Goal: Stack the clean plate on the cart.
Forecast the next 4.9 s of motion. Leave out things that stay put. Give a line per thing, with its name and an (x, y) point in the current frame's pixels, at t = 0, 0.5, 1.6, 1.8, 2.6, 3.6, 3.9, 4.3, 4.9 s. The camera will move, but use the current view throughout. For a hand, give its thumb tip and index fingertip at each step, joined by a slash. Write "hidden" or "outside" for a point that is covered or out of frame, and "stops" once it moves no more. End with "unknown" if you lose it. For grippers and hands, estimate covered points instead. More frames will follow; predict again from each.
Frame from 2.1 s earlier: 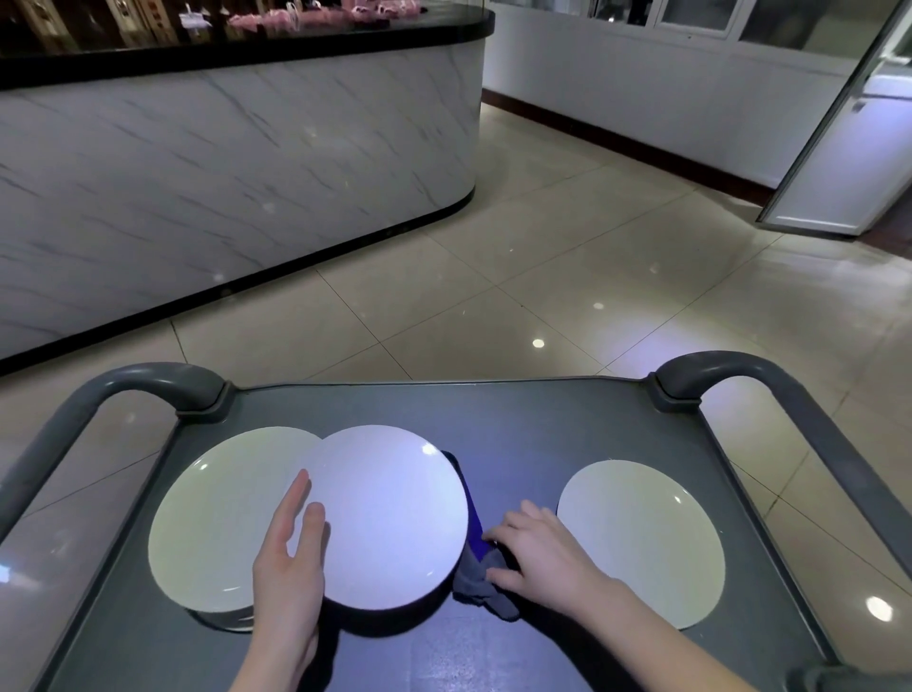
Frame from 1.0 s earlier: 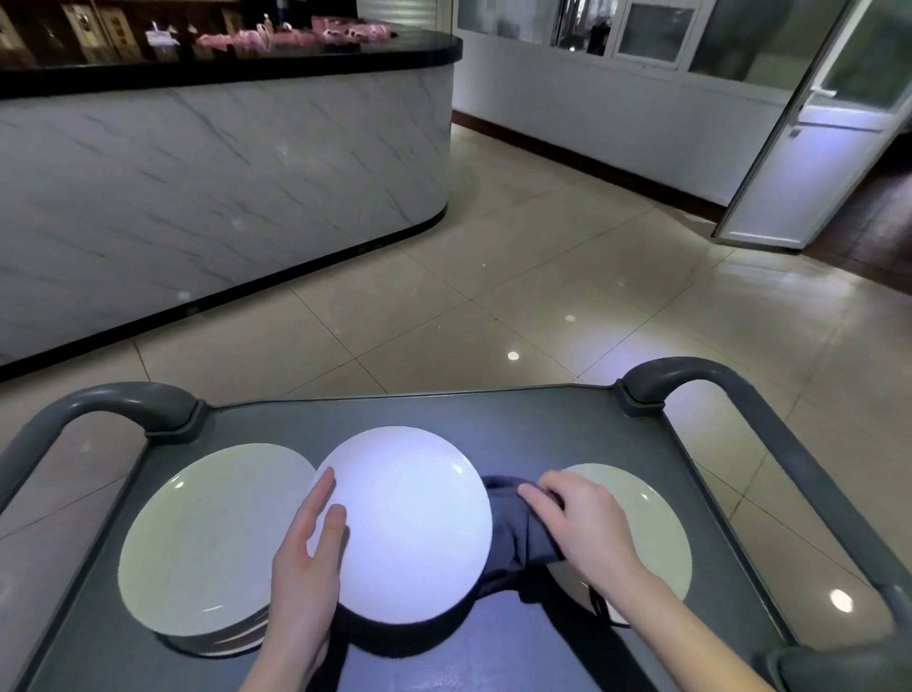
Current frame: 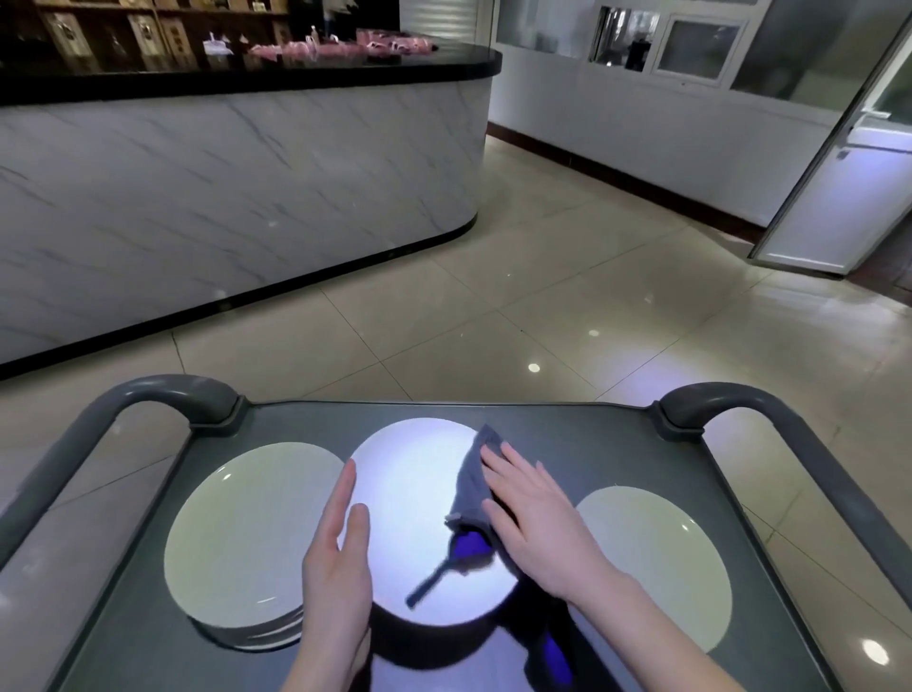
white round plate: (432, 522) (465, 543) (460, 541) (457, 489) (460, 524) (466, 502) (458, 519) (456, 528) (461, 478)
gray and purple cloth: (477, 507) (512, 489) (513, 522) (508, 524) (521, 533) (523, 494) (498, 496) (509, 523) (515, 509)
left hand: (360, 503)/(362, 462) (401, 508)/(376, 434) (422, 455)/(423, 428) (388, 472)/(390, 458) (402, 468)/(418, 461) (409, 459)/(424, 456) (409, 457)/(424, 453) (420, 458)/(431, 462) (396, 442)/(403, 422)
right hand: (485, 498)/(473, 457) (498, 462)/(516, 425) (499, 475)/(508, 485) (520, 480)/(509, 484) (518, 492)/(513, 498) (514, 445)/(525, 457) (498, 452)/(508, 469) (500, 474)/(507, 484) (523, 465)/(513, 469)

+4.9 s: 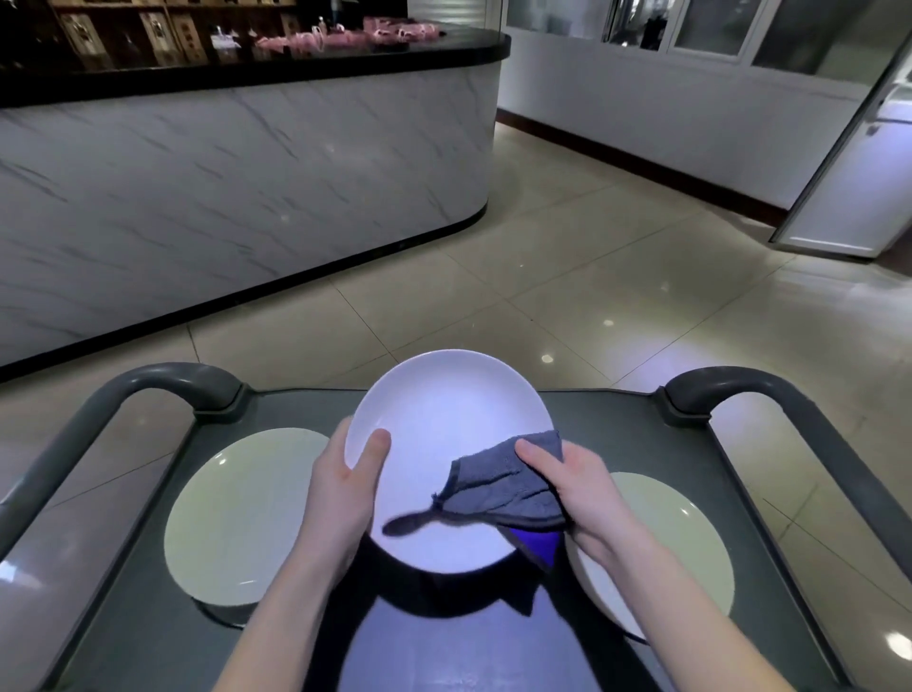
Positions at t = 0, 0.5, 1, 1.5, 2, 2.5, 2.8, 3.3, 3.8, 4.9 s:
white round plate: (450, 461) (452, 523) (437, 547) (450, 492) (441, 513) (446, 528) (455, 486) (400, 509) (393, 517) (406, 532)
gray and purple cloth: (506, 492) (489, 493) (489, 531) (507, 504) (502, 512) (489, 516) (477, 503) (449, 564) (452, 529) (471, 490)
left hand: (383, 424)/(391, 405) (407, 447)/(426, 437) (433, 471)/(446, 454) (392, 451)/(392, 403) (387, 456)/(389, 411) (421, 457)/(447, 425) (413, 447)/(401, 402) (391, 514)/(386, 495) (347, 496)/(357, 470) (347, 503)/(362, 470)
right hand: (514, 448)/(506, 452) (489, 450)/(502, 468) (478, 489)/(505, 504) (507, 458)/(503, 464) (500, 469)/(498, 479) (486, 464)/(495, 479) (490, 484)/(486, 481) (433, 545)/(430, 517) (402, 603)/(384, 533) (458, 520)/(448, 467)

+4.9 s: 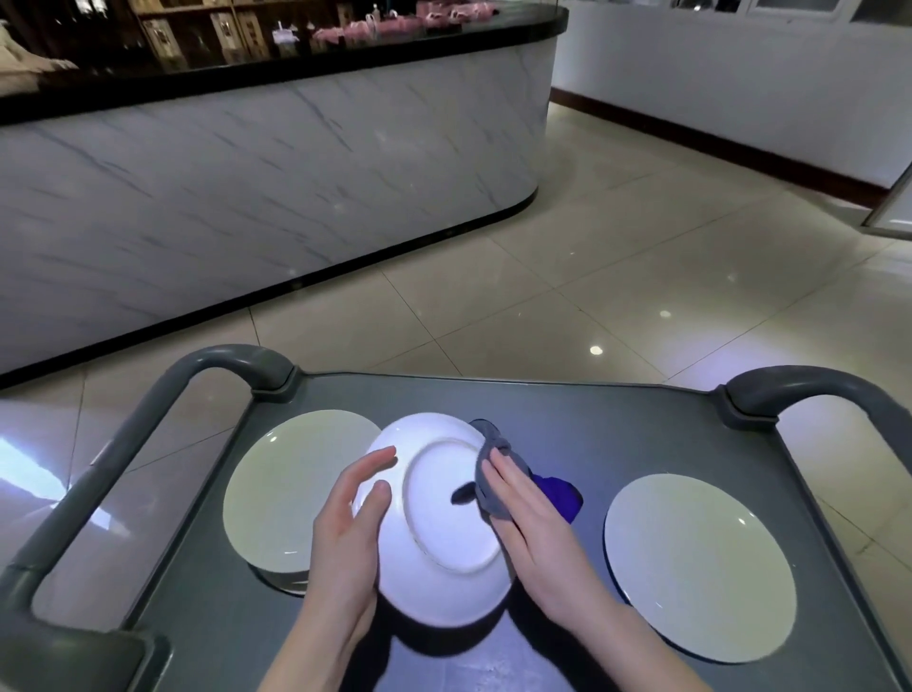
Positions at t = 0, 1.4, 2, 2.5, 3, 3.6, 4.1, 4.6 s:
white round plate: (440, 519) (396, 449) (359, 492) (355, 495) (358, 498) (301, 488) stops
gray and purple cloth: (509, 482) (532, 519) stops
left hand: (385, 487)/(399, 456) (290, 477)/(284, 444) (243, 508)/(238, 468) (228, 507)/(233, 471) (231, 508)/(227, 469) (468, 499)/(474, 478) (652, 570)/(637, 502) (646, 576)/(633, 501)
right hand: (494, 512)/(485, 458) (437, 435)/(432, 421) (393, 460)/(381, 461) (382, 457)/(386, 463) (378, 458)/(366, 436) (584, 500)/(577, 481) (779, 599)/(780, 544) (780, 605)/(759, 563)

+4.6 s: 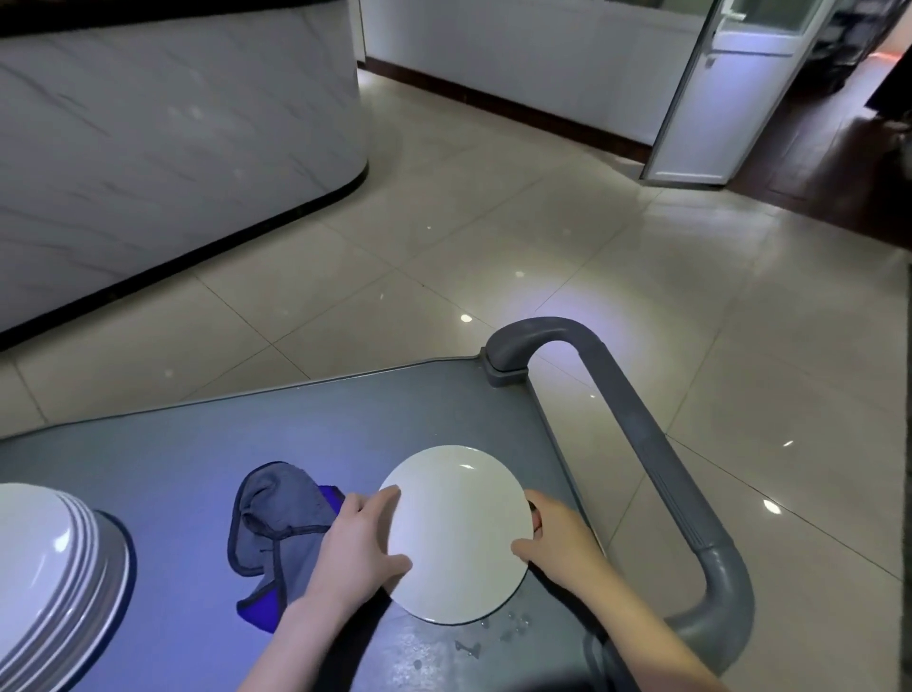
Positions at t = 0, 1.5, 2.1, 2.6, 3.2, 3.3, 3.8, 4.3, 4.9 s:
white round plate: (455, 534) (76, 550) (106, 560) (208, 526) (177, 533) (170, 540) (197, 537) (155, 566) (171, 552)
gray and purple cloth: (279, 538) (278, 556) (280, 590) (174, 574) (218, 492) (226, 515) (194, 541) (217, 557) (173, 578)
left hand: (407, 561)/(397, 487) outside outside/(5, 539) (66, 508)/(118, 473) (52, 537)/(65, 495) (26, 548)/(52, 505) (76, 536)/(67, 494) (9, 556)/(20, 518) (19, 534)/(27, 493)
right hand: (520, 546)/(507, 512) (240, 550)/(238, 504) (286, 505)/(271, 496) (117, 600)/(90, 573) (192, 503)/(195, 440) (213, 536)/(209, 473) (104, 555)/(87, 485) (203, 600)/(207, 534) (87, 630)/(47, 566)

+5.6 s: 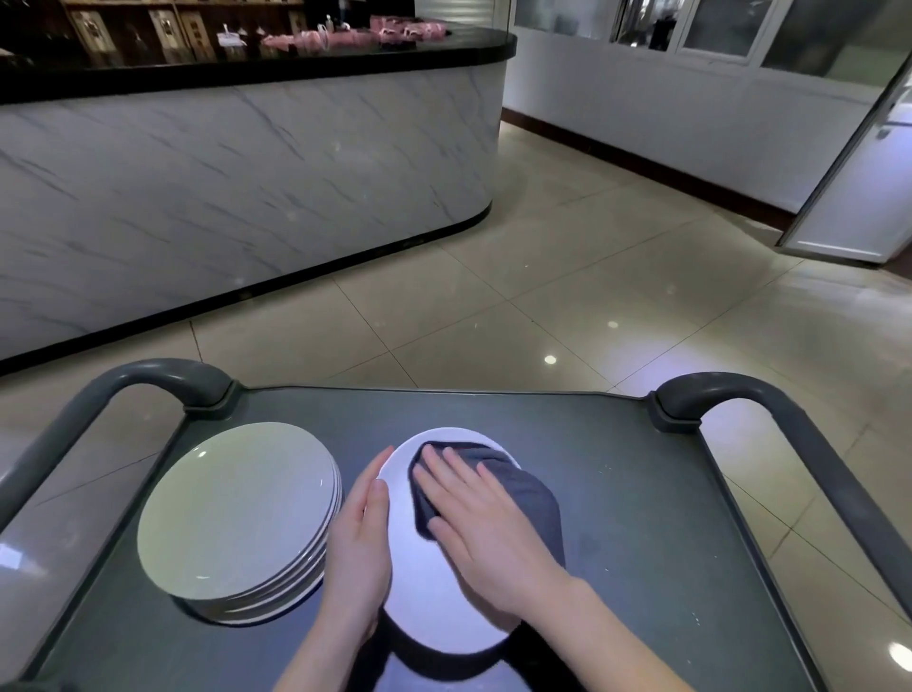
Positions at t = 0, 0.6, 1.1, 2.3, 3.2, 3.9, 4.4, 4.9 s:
white round plate: (455, 539) (429, 525) (474, 572) (476, 571) (474, 482) (471, 533) (478, 529) (477, 456)
gray and purple cloth: (499, 502) (504, 527) (507, 488) (529, 507) (532, 537) (538, 502) (551, 515) (527, 540)
left hand: (375, 479)/(393, 449) (331, 501)/(347, 467) (384, 501)/(415, 477) (417, 497)/(430, 459) (448, 495)/(420, 461) (433, 487)/(449, 450) (436, 485)/(449, 453) (417, 468)/(404, 443)
right hand: (432, 517)/(413, 462) (496, 537)/(482, 495) (507, 508)/(481, 496) (505, 482)/(533, 498) (536, 481)/(530, 485) (521, 473)/(533, 486) (530, 484)/(539, 491) (530, 474)/(525, 476)

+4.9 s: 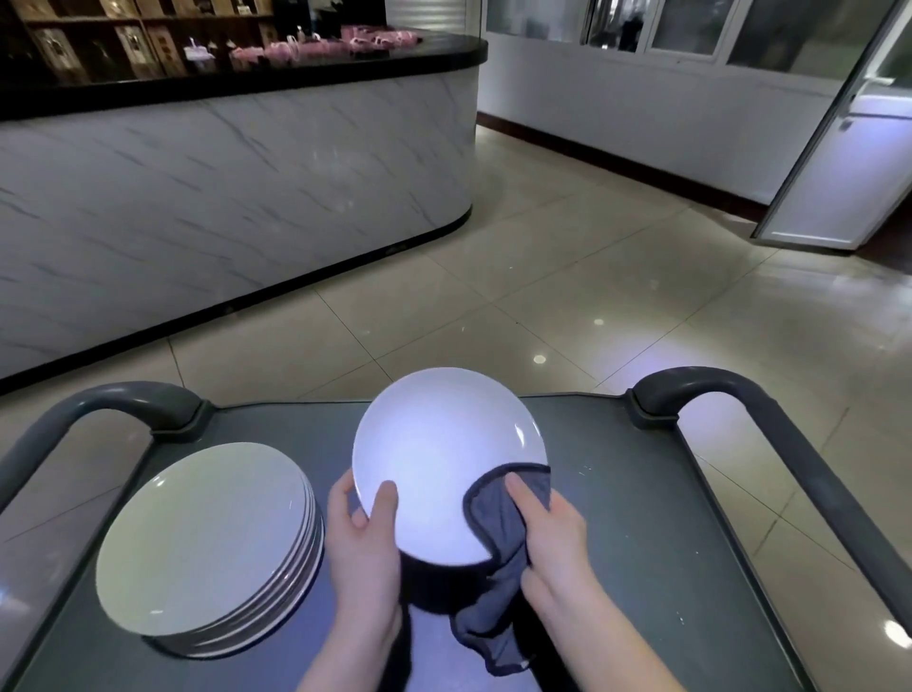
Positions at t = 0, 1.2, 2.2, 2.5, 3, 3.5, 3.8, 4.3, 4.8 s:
white round plate: (449, 467) (424, 517) (425, 531) (416, 595) (416, 589) (405, 515) (413, 581) (400, 558) (414, 531)
gray and purple cloth: (503, 549) (498, 548) (498, 513) (472, 524) (492, 538) (470, 560) (474, 530) (477, 569) (475, 550)
left hand: (387, 483)/(373, 458) (354, 484)/(359, 458) (363, 493)/(364, 472) (369, 520)/(379, 504) (372, 507)/(386, 487) (311, 490)/(304, 463) (372, 490)/(390, 475) (319, 494)/(335, 476) (347, 477)/(334, 433)
right hand: (504, 482)/(499, 484) (482, 509)/(482, 517) (473, 466)/(475, 473) (439, 497)/(457, 507) (456, 503)/(462, 511) (465, 501)/(456, 509) (433, 502)/(459, 509) (458, 519)/(453, 527) (473, 500)/(475, 521)

